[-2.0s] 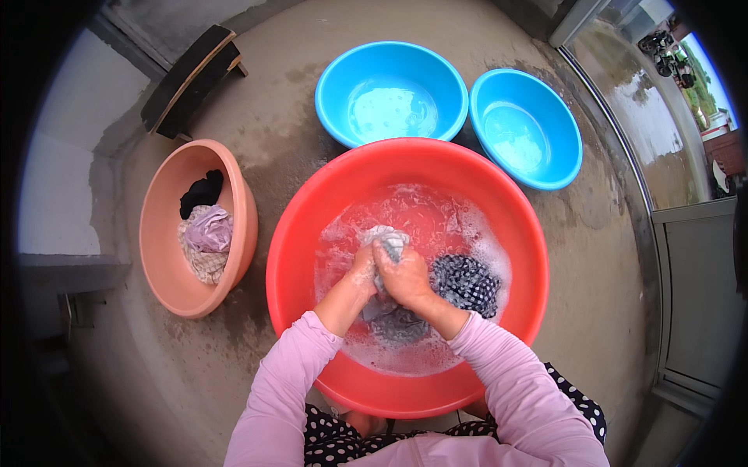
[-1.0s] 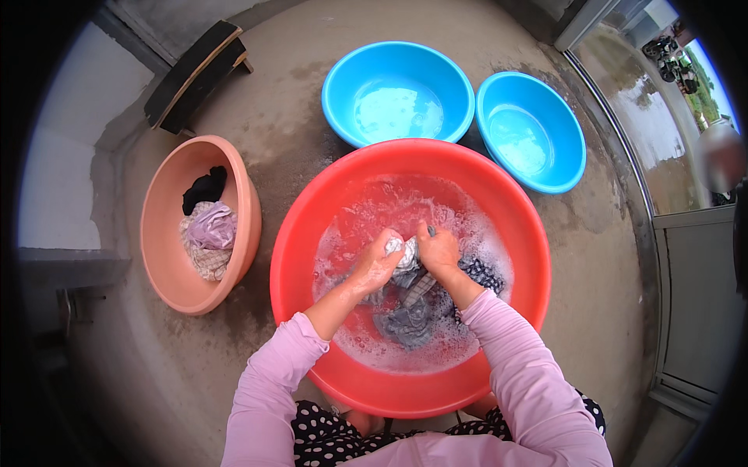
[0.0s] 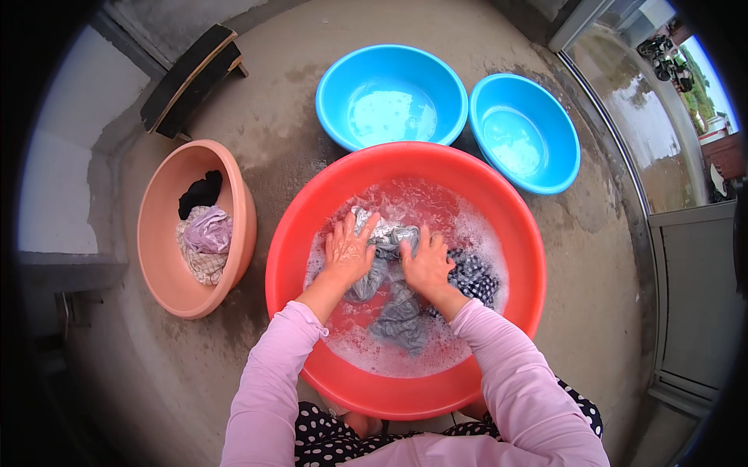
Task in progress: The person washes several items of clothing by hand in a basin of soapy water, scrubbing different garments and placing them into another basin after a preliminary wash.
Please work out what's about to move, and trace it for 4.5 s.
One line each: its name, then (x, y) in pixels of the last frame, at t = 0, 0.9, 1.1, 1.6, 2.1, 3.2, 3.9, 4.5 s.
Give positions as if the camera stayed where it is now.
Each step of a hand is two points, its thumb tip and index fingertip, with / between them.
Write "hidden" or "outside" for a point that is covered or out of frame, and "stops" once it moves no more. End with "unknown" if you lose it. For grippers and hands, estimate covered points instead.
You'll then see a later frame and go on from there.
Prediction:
grey and white plaid garment: (392, 280) (389, 314) (395, 337) (394, 290) (386, 301) (383, 304) (391, 311) (385, 295)
left hand: (372, 245)/(369, 217) (375, 306)/(389, 295) (398, 370)/(405, 352) (360, 262)/(362, 250) (384, 225)/(364, 210) (371, 233)/(382, 234) (385, 216)/(386, 210) (369, 255)/(364, 214)
right hand: (405, 245)/(428, 224) (408, 260)/(395, 284) (388, 307)/(393, 312) (423, 271)/(421, 255) (388, 250)/(398, 234) (352, 266)/(358, 265) (372, 262)/(381, 246) (394, 249)/(410, 237)

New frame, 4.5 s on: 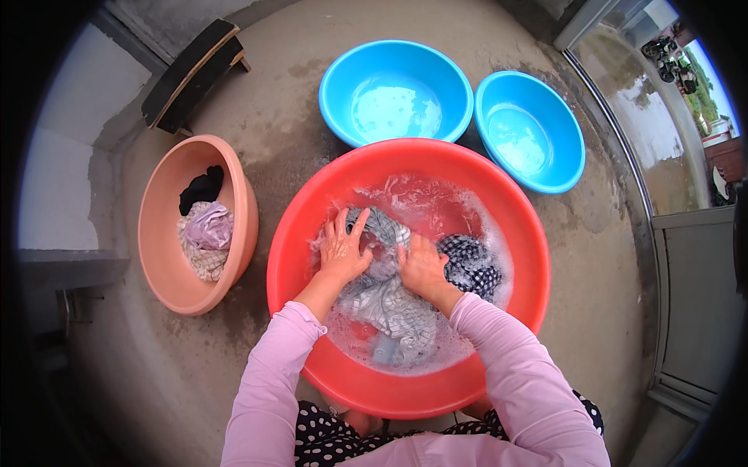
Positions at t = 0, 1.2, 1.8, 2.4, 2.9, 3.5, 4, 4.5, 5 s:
grey and white plaid garment: (387, 292) (393, 307) (396, 283) (385, 304) (382, 299) (383, 292) (387, 289) (377, 291) (374, 302)
left hand: (372, 251)/(367, 211) (375, 298)/(394, 255) (378, 258)/(377, 223) (388, 241)/(396, 244) (383, 218)/(384, 219) (377, 243)/(377, 217) (365, 222)/(379, 226) (369, 254)/(375, 216) (372, 231)/(379, 232)
right hand: (397, 246)/(413, 233) (415, 310)/(429, 262) (416, 261)/(434, 229) (399, 230)/(405, 233) (396, 238)/(417, 224) (408, 240)/(427, 231) (349, 260)/(358, 258) (401, 254)/(413, 232) (353, 258)/(361, 258)

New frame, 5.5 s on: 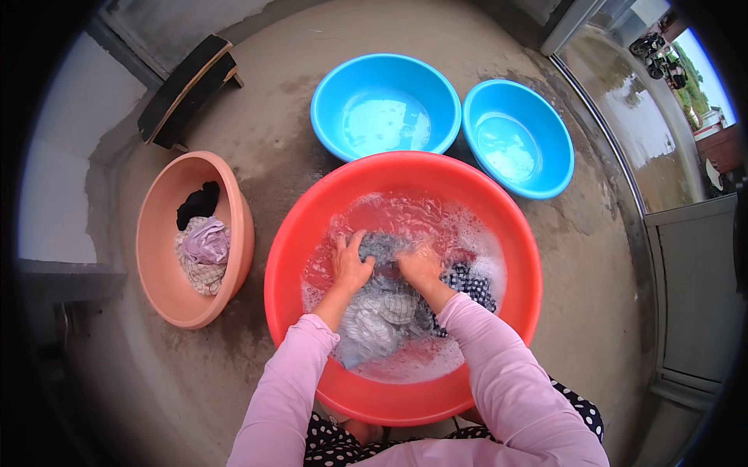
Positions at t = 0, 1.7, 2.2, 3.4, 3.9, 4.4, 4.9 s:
grey and white plaid garment: (380, 300) (376, 297) (374, 316) (372, 298) (378, 310) (360, 313) (338, 332)
left hand: (372, 257)/(362, 228) (371, 250)/(372, 222) (370, 233)/(377, 226) (360, 254)/(357, 220) (364, 233)/(373, 231) (364, 290)/(363, 261) (315, 360)/(310, 320)
right hand: (396, 251)/(421, 238) (397, 266)/(412, 246) (351, 261)/(360, 263) (399, 252)/(412, 243) (348, 273)/(354, 279) (371, 275)/(374, 269) (376, 321)/(359, 304)

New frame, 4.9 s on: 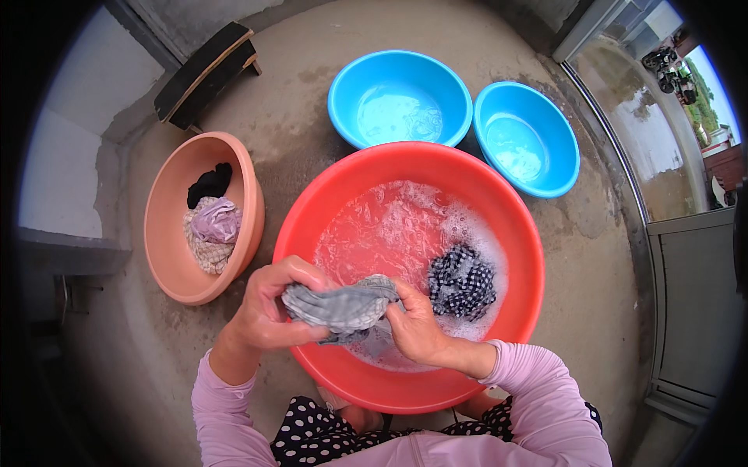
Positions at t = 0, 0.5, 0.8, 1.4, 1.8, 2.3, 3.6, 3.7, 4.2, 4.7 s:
grey and white plaid garment: (344, 307) (372, 277) (390, 282) (383, 276) (380, 282) (392, 269) (389, 292) (380, 285) (383, 372) (180, 221)
left hand: (320, 331)/(318, 290) (346, 235)/(339, 216) (387, 234)/(370, 215) (378, 246)/(379, 220) (370, 220)/(373, 213) (378, 252)/(361, 214) (348, 309)/(379, 285) (318, 257)/(366, 255) (429, 326)/(414, 336) (123, 219)/(146, 199)
right hand: (381, 301)/(366, 284) (398, 240)/(416, 229) (401, 250)/(422, 233) (402, 236)/(418, 229) (362, 260)/(380, 241) (410, 235)/(427, 232) (406, 253)/(393, 256) (391, 267)/(386, 258) (384, 387)/(369, 381) (410, 263)/(423, 229)

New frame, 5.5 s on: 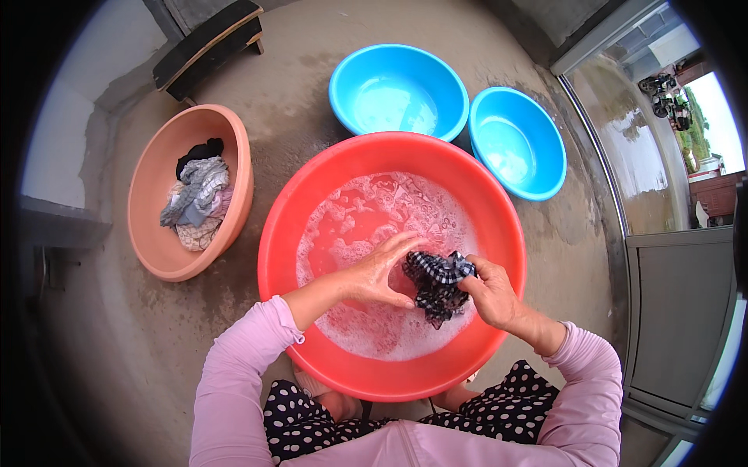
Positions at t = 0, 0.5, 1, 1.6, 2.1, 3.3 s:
navy and white checked garment: (438, 284) (461, 244) (419, 218) (421, 229) (351, 162) (393, 272)
left hand: (407, 291)/(423, 244) (414, 296)/(423, 229) (347, 187)/(358, 179) (441, 204)/(441, 158) (254, 50)/(275, 47) (375, 245)/(378, 213)
right hand: (463, 281)/(459, 276) (552, 239)/(518, 236) (500, 204)/(498, 194) (469, 194)/(452, 170) (408, 210)/(406, 183) (406, 260)/(425, 234)

